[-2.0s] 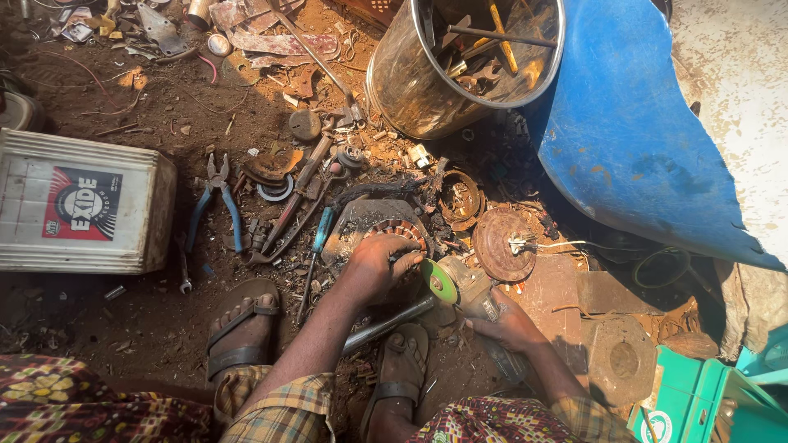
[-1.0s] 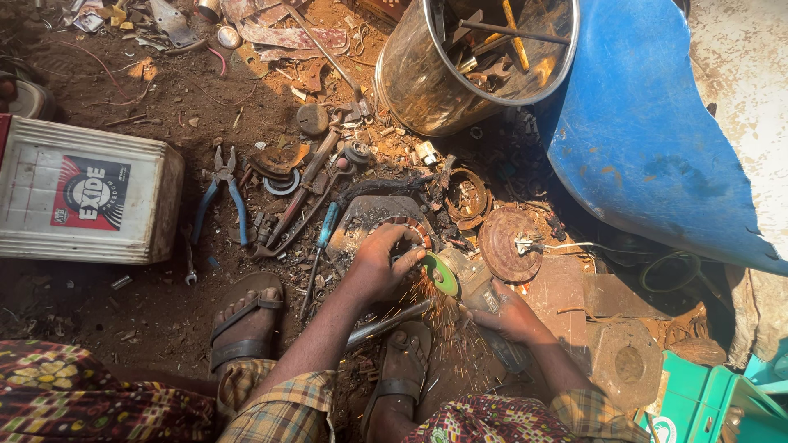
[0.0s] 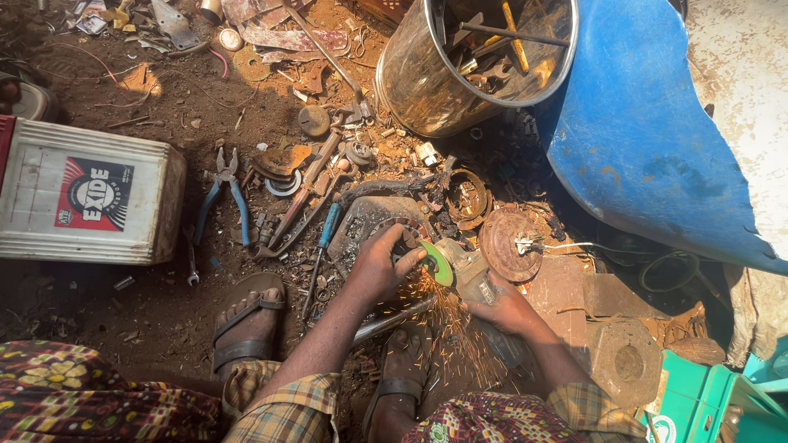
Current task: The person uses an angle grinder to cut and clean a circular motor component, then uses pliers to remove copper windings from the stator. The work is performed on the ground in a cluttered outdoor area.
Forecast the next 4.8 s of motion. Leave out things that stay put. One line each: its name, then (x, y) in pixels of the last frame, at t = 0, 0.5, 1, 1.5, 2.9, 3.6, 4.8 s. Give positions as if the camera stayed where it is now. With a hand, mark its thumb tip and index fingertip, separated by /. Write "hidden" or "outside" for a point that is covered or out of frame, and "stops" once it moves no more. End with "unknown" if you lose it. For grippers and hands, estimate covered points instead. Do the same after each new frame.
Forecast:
angle grinder with green disc: (478, 292) (497, 314) (495, 312) (480, 322) (477, 317) (480, 314) (478, 297)
left hand: (426, 254)/(409, 249) (423, 256)/(416, 237) (420, 271)/(425, 239) (431, 256)/(426, 242) (432, 255)/(422, 246) (435, 255)/(418, 246) (435, 253)/(416, 234)
right hand: (465, 307)/(486, 269) (488, 326)/(507, 291) (483, 324)/(510, 289) (466, 330)/(485, 296) (465, 326)/(474, 296) (465, 321)/(473, 288) (459, 306)/(487, 271)

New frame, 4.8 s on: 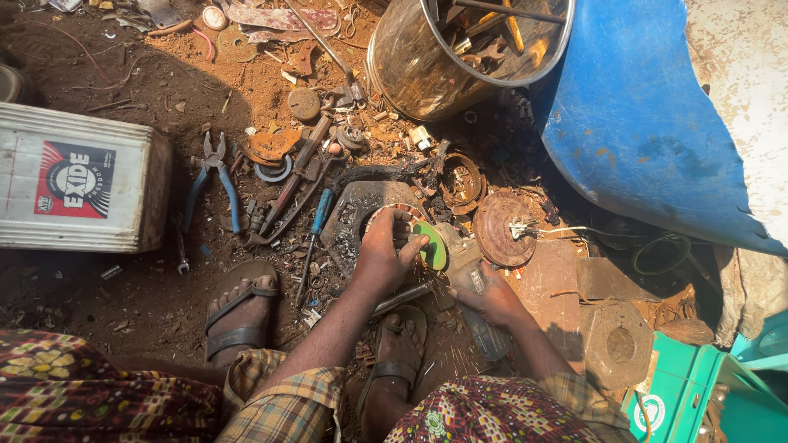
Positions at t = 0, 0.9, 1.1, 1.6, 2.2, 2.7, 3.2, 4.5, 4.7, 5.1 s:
angle grinder with green disc: (469, 283) (486, 301) (481, 306) (474, 303) (475, 299) (472, 285) (485, 312) (478, 303) stops
left hand: (426, 239)/(407, 220) (416, 245)/(422, 225) (422, 247)/(417, 228) (424, 241)/(407, 230) (426, 244)/(395, 211) (428, 243)/(390, 211) (429, 243)/(419, 225) (429, 238)/(414, 227) (429, 241)/(414, 228) (431, 238)/(409, 213)
right hand: (451, 292)/(478, 257) (476, 309)/(481, 291) (470, 313)/(474, 281) (462, 312)/(472, 281) (461, 308)/(469, 279) (458, 295)/(474, 263) (474, 319)/(483, 284) (466, 313)/(474, 279) stops

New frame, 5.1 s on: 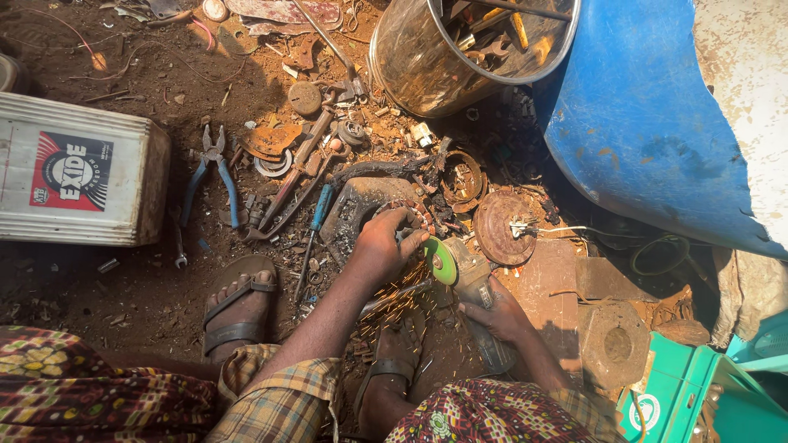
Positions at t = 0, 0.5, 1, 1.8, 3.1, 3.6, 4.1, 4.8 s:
angle grinder with green disc: (475, 298) (473, 283) (479, 303) (476, 305) (470, 298) (471, 289) (494, 301) (471, 308)
right hand: (462, 307)/(473, 273) (458, 293)/(467, 264) (469, 315)/(477, 287) (464, 316)/(469, 284) (457, 307)/(465, 283) (456, 297)/(464, 270) (484, 306)/(487, 287) (458, 317)/(489, 290)

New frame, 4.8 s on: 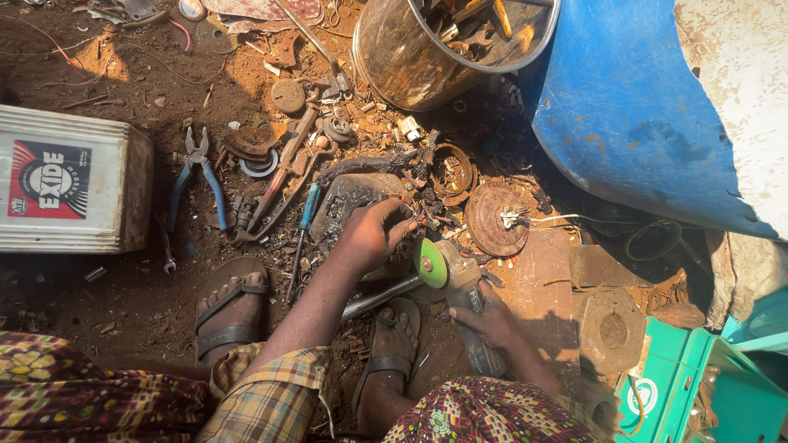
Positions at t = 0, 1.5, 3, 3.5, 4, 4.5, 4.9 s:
angle grinder with green disc: (464, 300) (464, 302) (463, 292) (479, 294) (467, 302) stops
left hand: (414, 224)/(402, 206) (413, 229)/(411, 218) (416, 232)/(408, 217) (406, 253)/(412, 217) (414, 227)/(402, 210) stops
right hand: (452, 310)/(481, 281) (448, 312)/(478, 280) (450, 298)/(455, 274) (466, 299)/(473, 279) (454, 309)/(486, 280) (454, 308)/(477, 279) (451, 307)/(465, 285)

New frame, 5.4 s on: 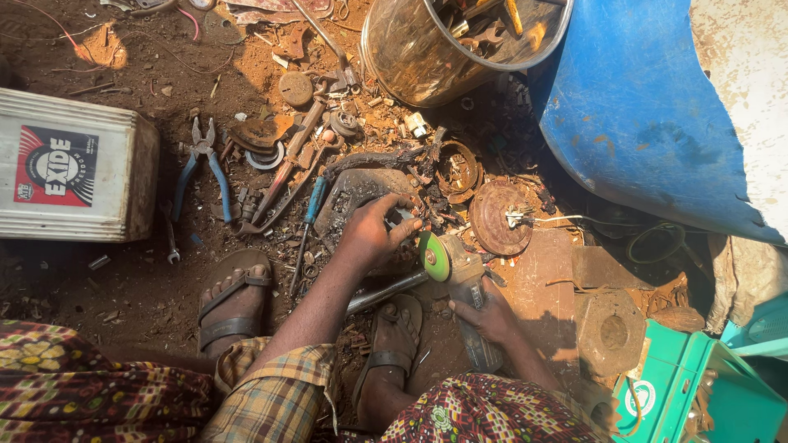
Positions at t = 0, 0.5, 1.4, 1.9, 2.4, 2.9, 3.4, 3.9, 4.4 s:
angle grinder with green disc: (467, 294) (463, 281) (488, 300) (471, 300) (469, 298) (469, 295) (468, 290) (464, 275) (471, 297)
right hand: (453, 304)/(464, 280) (448, 289)/(458, 270) (478, 306)/(482, 289) (460, 309)/(486, 278) (458, 308)/(471, 278) (457, 304)/(469, 275) (455, 298)/(465, 274) (450, 282)/(462, 256) (462, 309)/(469, 285)

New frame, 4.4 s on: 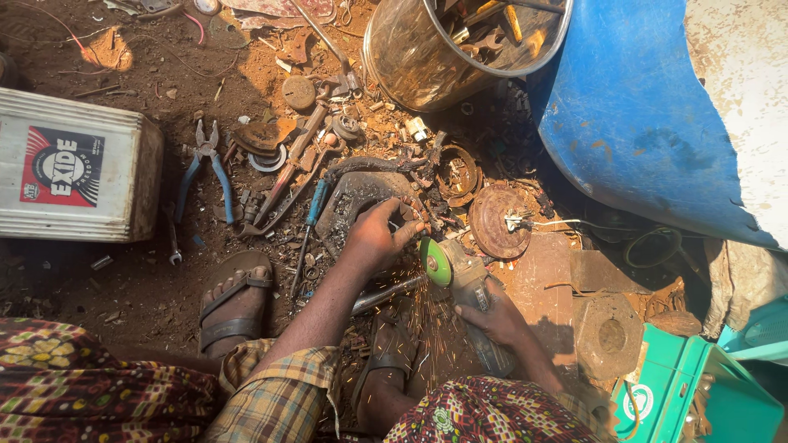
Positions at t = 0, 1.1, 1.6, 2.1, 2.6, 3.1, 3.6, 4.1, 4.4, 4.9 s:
left hand: (423, 229)/(405, 215) (424, 227)/(415, 216) (423, 229)/(414, 221) (424, 228)/(415, 219) (425, 228)/(416, 221) (424, 228)/(416, 218) (418, 235)/(426, 214) stops
right hand: (461, 311)/(468, 287) (458, 317)/(483, 284) (454, 312)/(489, 284) (453, 310)/(472, 281) (447, 293)/(455, 269) (455, 315)/(485, 284) (470, 306)/(475, 292) (462, 312)/(473, 283) stops

